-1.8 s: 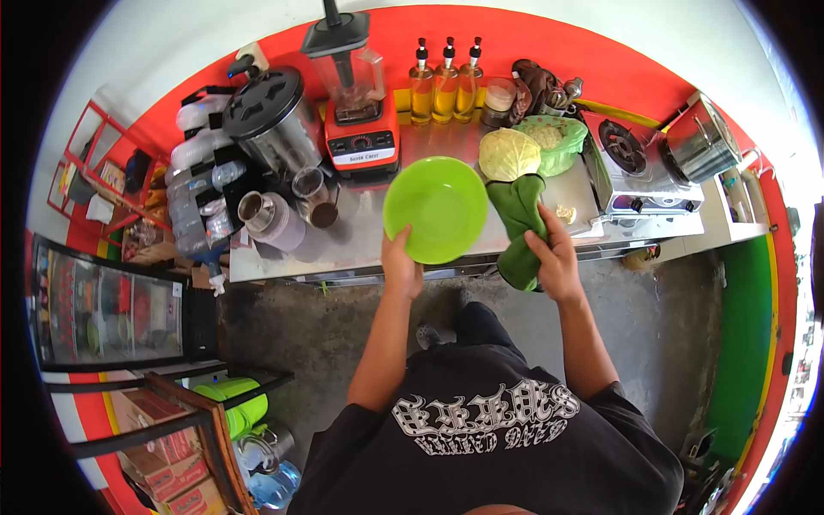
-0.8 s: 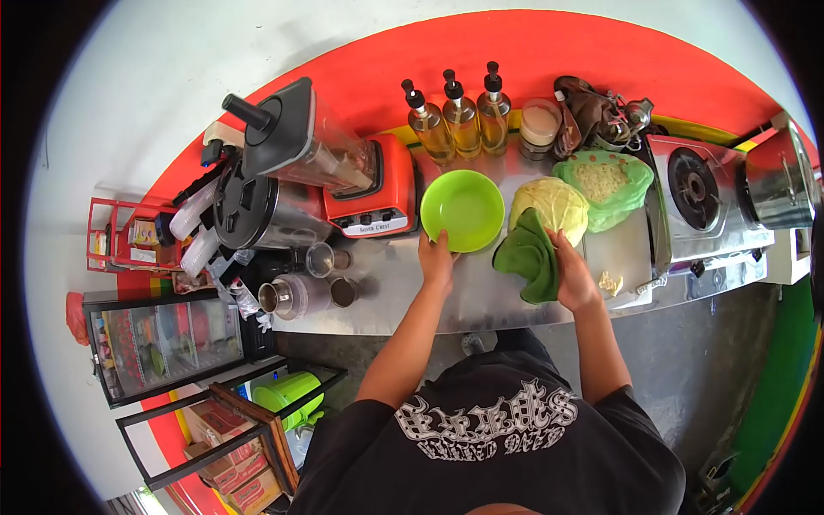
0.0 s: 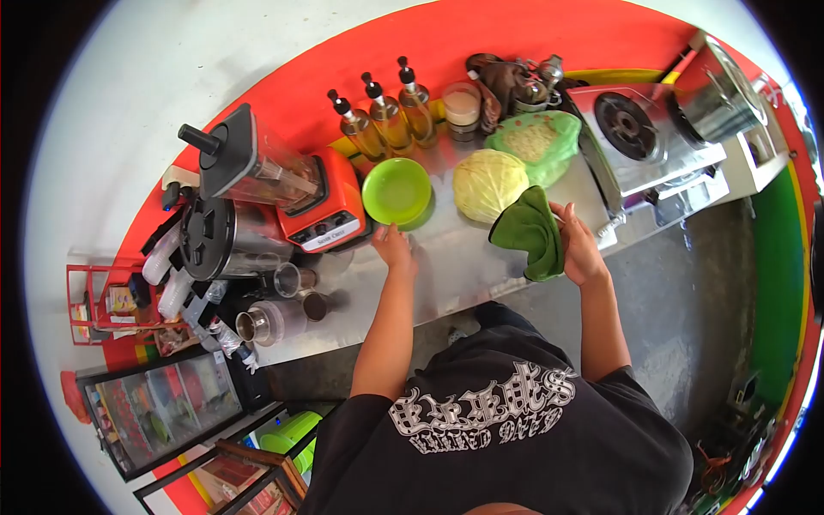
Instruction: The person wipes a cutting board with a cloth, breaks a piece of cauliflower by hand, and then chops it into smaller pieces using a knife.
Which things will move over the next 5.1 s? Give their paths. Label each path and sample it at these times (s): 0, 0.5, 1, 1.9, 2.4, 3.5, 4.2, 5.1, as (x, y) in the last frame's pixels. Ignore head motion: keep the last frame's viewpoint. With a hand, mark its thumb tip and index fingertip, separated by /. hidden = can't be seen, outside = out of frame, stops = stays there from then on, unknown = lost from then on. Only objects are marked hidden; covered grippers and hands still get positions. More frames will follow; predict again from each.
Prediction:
green and gray cloth: (530, 232) (597, 297) (619, 279) (619, 255) (623, 249) (532, 274) (411, 257) (445, 262)
steel kitchen knife: (605, 238) (545, 269) (576, 259) (569, 239) (586, 183) (516, 203) (371, 302) (355, 277)
left hand: (393, 218)/(384, 220) (524, 268)/(521, 260) (568, 268)/(571, 254) (562, 237)/(554, 208) (618, 220)/(619, 218) (512, 267)/(514, 249) (368, 312)/(376, 316) (366, 299)/(360, 302)
right hand: (568, 201)/(539, 201) (641, 277)/(616, 263) (629, 261)/(629, 248) (613, 247)/(613, 234) (622, 233)/(622, 221) (516, 242)/(517, 242) (400, 219)/(403, 218) (440, 222)/(447, 212)

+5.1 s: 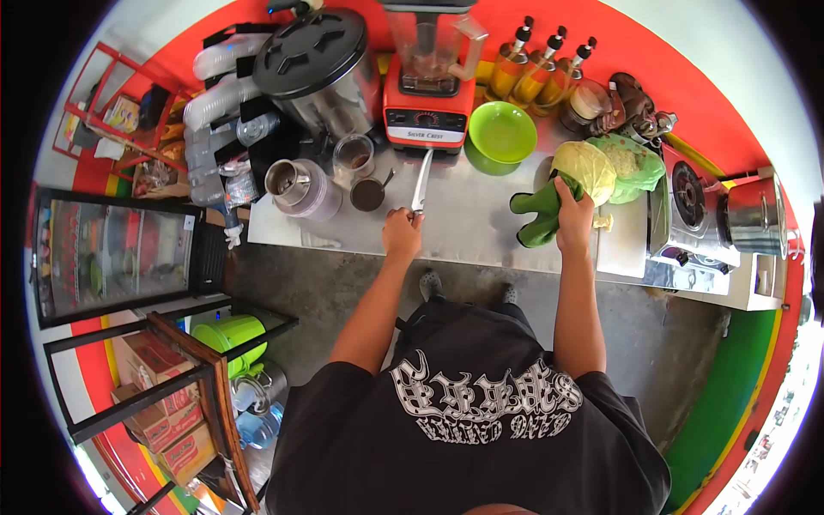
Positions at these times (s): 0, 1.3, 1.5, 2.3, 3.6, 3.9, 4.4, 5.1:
green and gray cloth: (541, 212) (635, 284) (632, 286) (663, 314) (617, 217) (498, 231) (523, 232) (625, 241)
steel kitchen knife: (421, 188) (409, 211) stops
white cutting board: (622, 238) (626, 238) (622, 238) (645, 266) (512, 181) (522, 182) (549, 212) (546, 192)
left hand: (422, 214)/(411, 215) (600, 256)/(592, 234) (597, 259)/(584, 246) (626, 251)/(622, 251) (468, 235)/(476, 211) (459, 248)/(461, 218) (491, 253)/(497, 228) (502, 245)/(501, 215)
right hand: (560, 175)/(564, 172) (639, 269)/(646, 269) (640, 268)/(645, 272) (674, 295)/(666, 296) (617, 223)/(615, 180) (485, 278)/(467, 249) (546, 260)/(517, 243) (635, 241)/(630, 218)

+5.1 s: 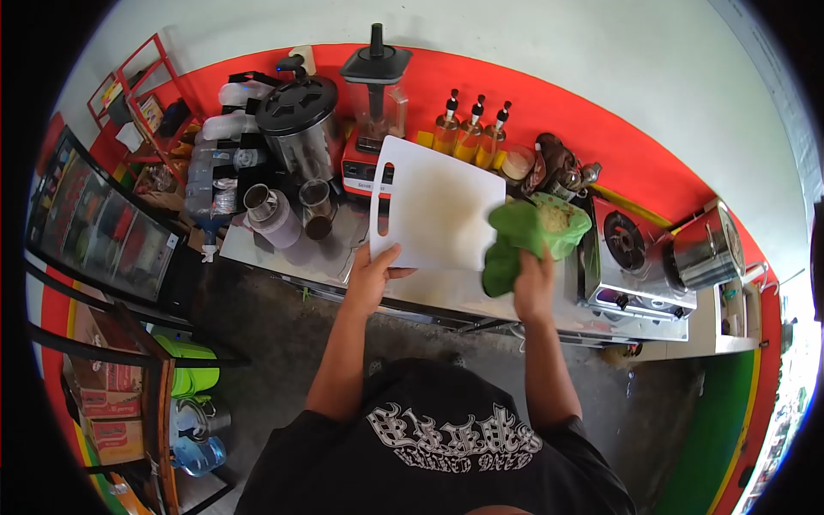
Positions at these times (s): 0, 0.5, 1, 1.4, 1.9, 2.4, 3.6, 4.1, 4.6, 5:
green and gray cloth: (511, 245) (440, 278) (539, 266) (450, 223) (563, 264) (523, 207) (576, 279) (543, 249) (533, 228) (569, 295)
white cutting board: (438, 209) (446, 208) (434, 197) (465, 222) (461, 207) (502, 240) (490, 255) (532, 237) (530, 260) (493, 251)
left hand: (395, 243)/(401, 226) (369, 224)/(391, 215) (373, 220)/(382, 209) (386, 222)/(398, 213) (374, 187)/(392, 180) (450, 193)/(463, 199) (426, 208)/(457, 223) (478, 232)/(492, 206) (472, 251)/(491, 218) (429, 251)/(448, 206)
right hand: (519, 242)/(514, 225) (463, 303)/(444, 284) (552, 279)/(555, 247) (458, 258)/(440, 224) (571, 271)/(577, 242) (518, 245)/(522, 214) (586, 300)/(585, 275) (531, 295)/(521, 248) (537, 246)/(534, 204) (577, 282)/(577, 253)

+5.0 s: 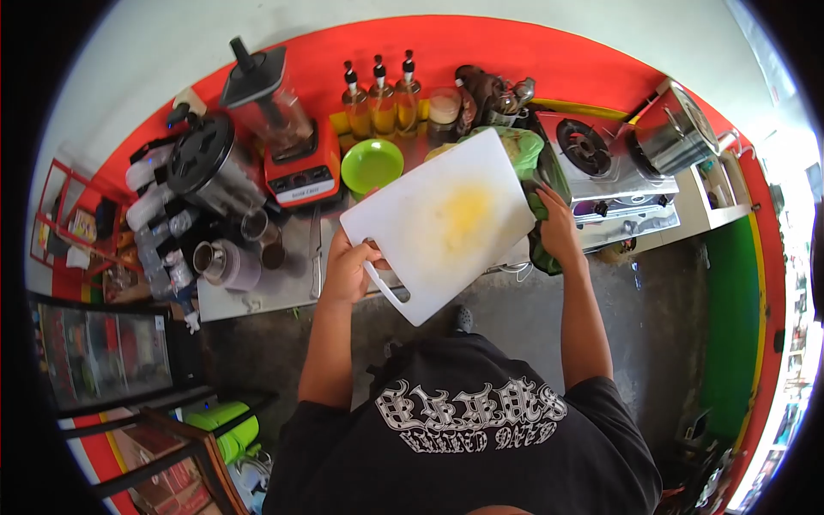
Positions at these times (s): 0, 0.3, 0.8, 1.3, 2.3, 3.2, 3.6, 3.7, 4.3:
green and gray cloth: (542, 229) (519, 258) (479, 269) (455, 286) (370, 276) (521, 255) (506, 244) (512, 237) (584, 257)
white cutting board: (440, 223) (419, 210) (412, 266) (384, 258) (381, 229) (388, 244) stops
left hand: (375, 250)/(377, 192) (361, 235)/(358, 199) (356, 298)/(367, 278) (325, 291)/(341, 270) (322, 249)/(328, 231) (339, 280)/(346, 260) (413, 257)/(418, 237) (459, 244)/(465, 225) (489, 210)/(490, 203)
right hand: (546, 212)/(537, 183) (530, 222)/(513, 218) (486, 225)/(464, 229) (447, 263)/(437, 250) (358, 293)/(346, 271) (522, 266)/(520, 242) (496, 264)/(494, 235) (498, 255)/(496, 226) (589, 261)/(589, 246)

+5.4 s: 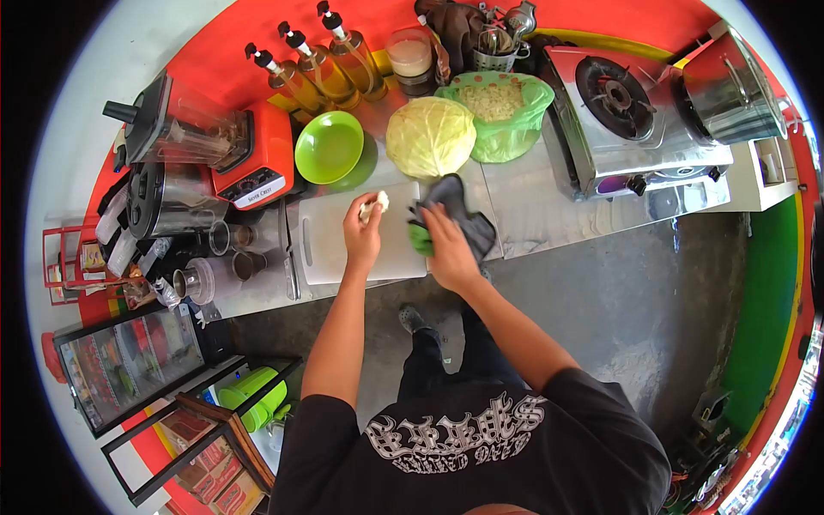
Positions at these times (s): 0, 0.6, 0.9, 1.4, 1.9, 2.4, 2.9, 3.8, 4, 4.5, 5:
green and gray cloth: (451, 221) (543, 226) (558, 233) (502, 209) (576, 214) (515, 204) (586, 240) (606, 261) (613, 286) (498, 309) (417, 406)
small cauliflower piece: (375, 205) (372, 224) (376, 226) (388, 227) (402, 225) (454, 211) (483, 215) (460, 222) stops
left hand: (382, 202)/(380, 192) (373, 222)/(369, 217) (372, 223)/(369, 219) (387, 225)/(383, 221) (405, 227)/(397, 220) (458, 215)/(456, 210) (496, 217)/(498, 205) (552, 219)/(554, 215) (521, 213)/(532, 216) (395, 298)/(393, 274) (394, 402)/(391, 385)
right hand: (436, 244)/(425, 207) (532, 236)/(543, 206) (548, 237)/(557, 215) (479, 204)/(493, 167) (570, 233)/(582, 207) (503, 203)/(500, 166) (601, 253)/(597, 226) (652, 282)/(645, 267) (681, 288)/(672, 277) (596, 294)/(591, 281) (443, 398)/(438, 381)

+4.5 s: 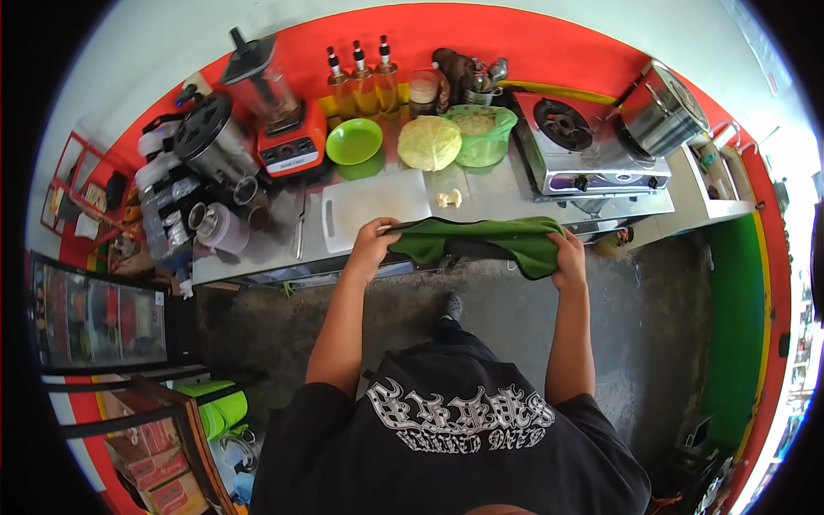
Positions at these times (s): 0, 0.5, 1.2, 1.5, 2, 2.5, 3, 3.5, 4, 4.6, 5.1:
green and gray cloth: (479, 241) (415, 301) (365, 267) (361, 277) (381, 272) (374, 280) (345, 293) (290, 317) (228, 303) (201, 284) (183, 275)
left hand: (398, 232)/(399, 215) (396, 292)/(395, 274) (317, 258)/(317, 244) (351, 271)/(358, 228) (380, 289)/(397, 258) (354, 287)/(342, 280) (285, 287)/(277, 272) (251, 339)/(231, 308) (191, 316)/(182, 302) (174, 300)/(172, 292) (170, 281)/(171, 280)
right hand: (552, 226)/(547, 220) (440, 283)/(436, 271) (437, 272)/(429, 269) (403, 263)/(387, 264) (390, 297)/(372, 274) (384, 270)/(383, 243) (397, 253)/(386, 245) (339, 269)/(333, 258) (276, 272)/(261, 265) (231, 262)/(233, 258) (190, 267)/(201, 277)

